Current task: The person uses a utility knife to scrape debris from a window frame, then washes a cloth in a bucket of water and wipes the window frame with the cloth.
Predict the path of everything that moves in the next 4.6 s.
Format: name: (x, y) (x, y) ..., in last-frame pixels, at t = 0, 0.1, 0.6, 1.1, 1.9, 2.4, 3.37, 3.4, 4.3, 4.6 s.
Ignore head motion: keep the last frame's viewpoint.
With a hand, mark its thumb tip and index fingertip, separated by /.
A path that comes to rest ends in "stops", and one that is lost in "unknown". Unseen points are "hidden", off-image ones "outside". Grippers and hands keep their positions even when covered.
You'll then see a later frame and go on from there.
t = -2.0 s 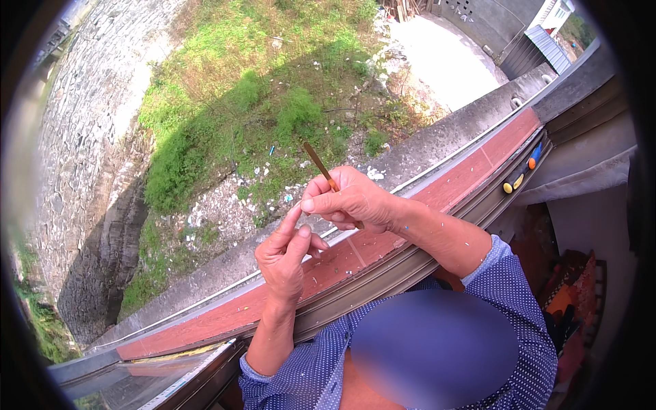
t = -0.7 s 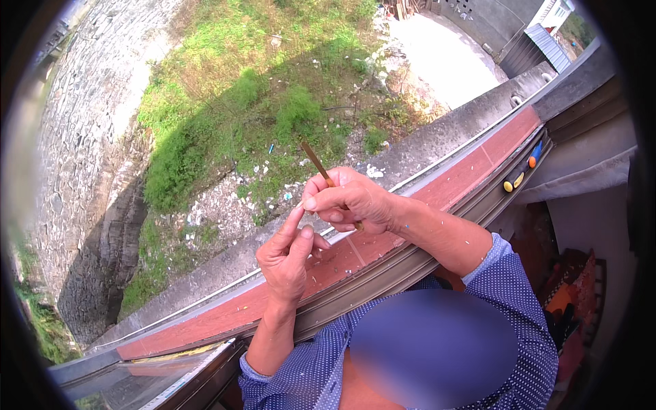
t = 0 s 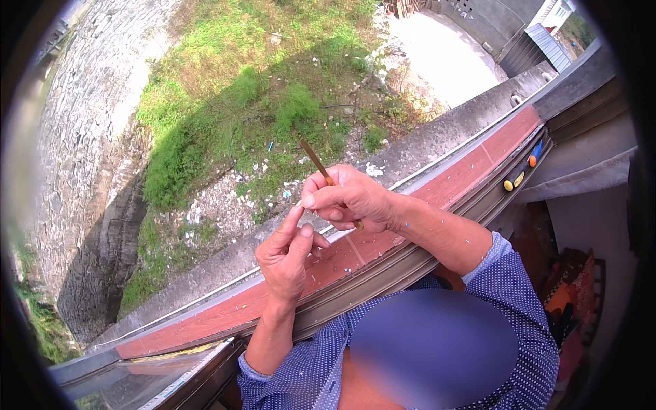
slim brown utility knife: (329, 180) (329, 180) (331, 181) (306, 170) (463, 135) (534, 138) (539, 127) (539, 128) (545, 154) (545, 154)
left hand: (308, 231)/(301, 203) (304, 230)/(300, 201) (282, 222)/(286, 208) (254, 210)/(267, 221) (303, 204)/(305, 208) (307, 204)/(304, 208) (295, 213)/(291, 213) (295, 214)/(292, 213) (281, 239)/(281, 241) (374, 304)/(370, 304)
right hand: (310, 201)/(315, 206) (309, 200)/(315, 206) (305, 209)/(311, 214) (276, 199)/(285, 204) (468, 113)/(433, 115) (520, 133)/(511, 136) (510, 125)/(525, 128) (511, 126)/(525, 128) (341, 233)/(346, 218) (390, 222)/(390, 204)

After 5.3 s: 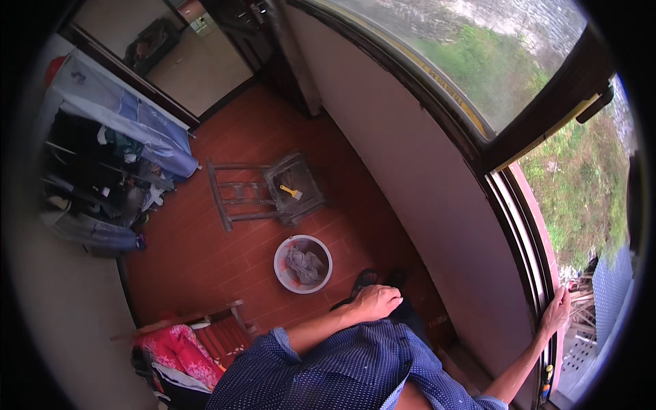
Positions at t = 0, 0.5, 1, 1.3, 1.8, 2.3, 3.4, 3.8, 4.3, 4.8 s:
small dark wooden chair: (275, 191) (275, 191) (275, 191) (275, 191) (274, 186) (301, 187) (378, 290) (379, 293) (376, 321) (370, 350)
left hand: (400, 299)/(394, 300) (366, 318)/(364, 318) (298, 278)/(299, 278) (230, 237)/(226, 239) (248, 211)/(248, 213) (307, 209)/(307, 203) (373, 349)/(376, 350) (317, 313)/(317, 312) (320, 333)/(309, 338) (304, 332)/(303, 333)
right hand: (562, 287)/(563, 286) (523, 192)/(532, 176) (521, 195)/(539, 179) (536, 209)/(558, 197) (535, 217)/(558, 205) (519, 215)/(544, 203) (497, 181)/(526, 174) (342, 333)/(363, 327) (352, 371)/(356, 366) (343, 400)/(347, 398)

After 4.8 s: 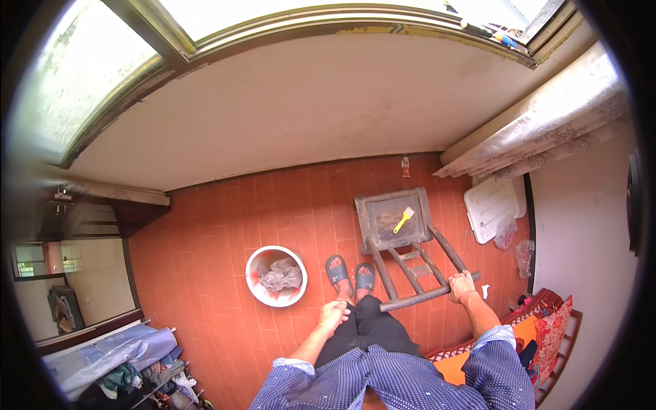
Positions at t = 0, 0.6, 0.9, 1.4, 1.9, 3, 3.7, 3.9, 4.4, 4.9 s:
left hand: (344, 304)/(347, 305) (326, 269)/(329, 274) (319, 256)/(322, 260) (311, 254)/(313, 258) (308, 253)/(311, 257) (303, 265)/(305, 268) (280, 299)/(284, 299) (279, 304)/(281, 306) (284, 325)/(286, 326) (288, 298)/(285, 296)
right hand: (451, 290)/(450, 285) (396, 267)/(396, 264) (374, 269)/(373, 265) (361, 273)/(360, 268) (365, 273)/(365, 269) (363, 276)/(364, 272) (350, 294)/(351, 286) (348, 302)/(349, 295) (340, 291)/(340, 292) (317, 298)/(314, 298)

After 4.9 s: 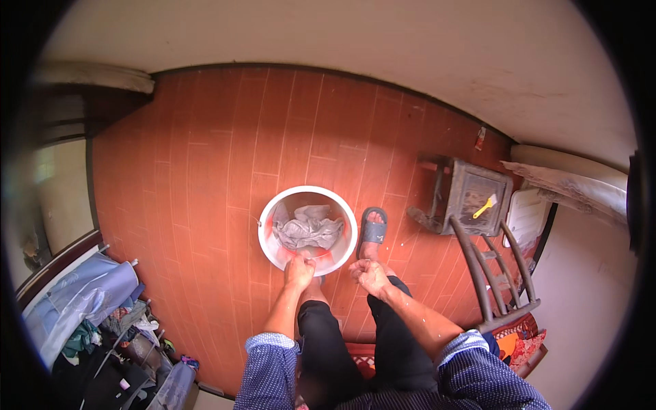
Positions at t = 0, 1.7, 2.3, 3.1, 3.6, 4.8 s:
gray cloth: (309, 229) (324, 247) (308, 228) (291, 236) stops
left hand: (310, 260)/(304, 253) (336, 249)/(330, 245) (298, 222)/(291, 222) (337, 242)/(350, 236) (324, 218)/(326, 221) (321, 233)/(326, 222)
right hand: (357, 273)/(351, 269) (325, 237)/(319, 239) (317, 217)/(321, 225) (311, 225)/(319, 231) (313, 222)/(319, 227) (316, 231)/(321, 232)

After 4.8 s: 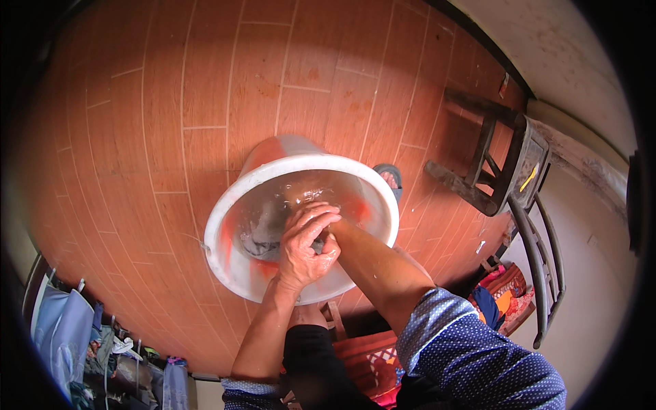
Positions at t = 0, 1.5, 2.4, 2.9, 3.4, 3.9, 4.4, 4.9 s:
gray cloth: (266, 228) (300, 230) (326, 268) (322, 241) (301, 263) (327, 257) (304, 247) (324, 259)
left hand: (327, 236)/(337, 216) (293, 225)/(288, 228) (360, 335)/(361, 321) (301, 241)/(298, 237) (310, 323)/(304, 325) (281, 266)/(277, 263) (255, 247)/(251, 238) (353, 345)/(347, 327)
right hand: (297, 206)/(303, 205) (315, 208)/(311, 208) (340, 279)/(329, 259) (347, 274)/(333, 252) (331, 275)/(326, 258) (327, 300)/(319, 284) (319, 300)/(316, 282) (312, 293)/(304, 283)

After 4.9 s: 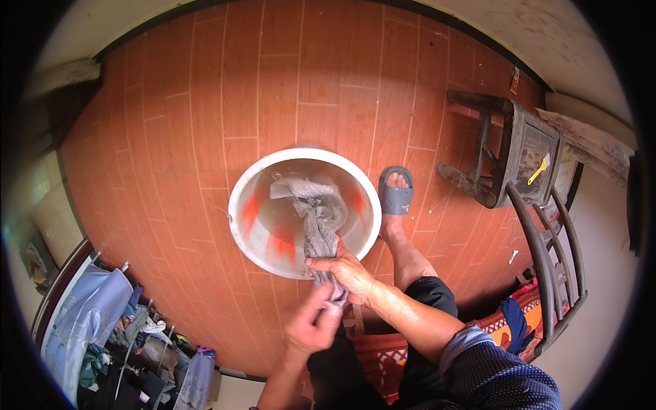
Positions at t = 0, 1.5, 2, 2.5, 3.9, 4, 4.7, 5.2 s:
gray cloth: (321, 234) (292, 215) (309, 226) (299, 229) (315, 219) (315, 219) (340, 264) (316, 209)
left hand: (330, 304)/(327, 286) (298, 258)/(293, 235) (317, 284)/(309, 281) (282, 290)/(277, 285) (319, 265)/(310, 236) (318, 267)/(310, 241) (330, 345)/(320, 314) (307, 205)/(275, 199)
right hand: (309, 261)/(308, 256) (327, 263)/(315, 232) (319, 228)/(310, 243) (338, 216)/(335, 231) (329, 245)/(319, 237) (326, 245)/(318, 238) (325, 216)/(324, 217) (326, 194)/(343, 184)

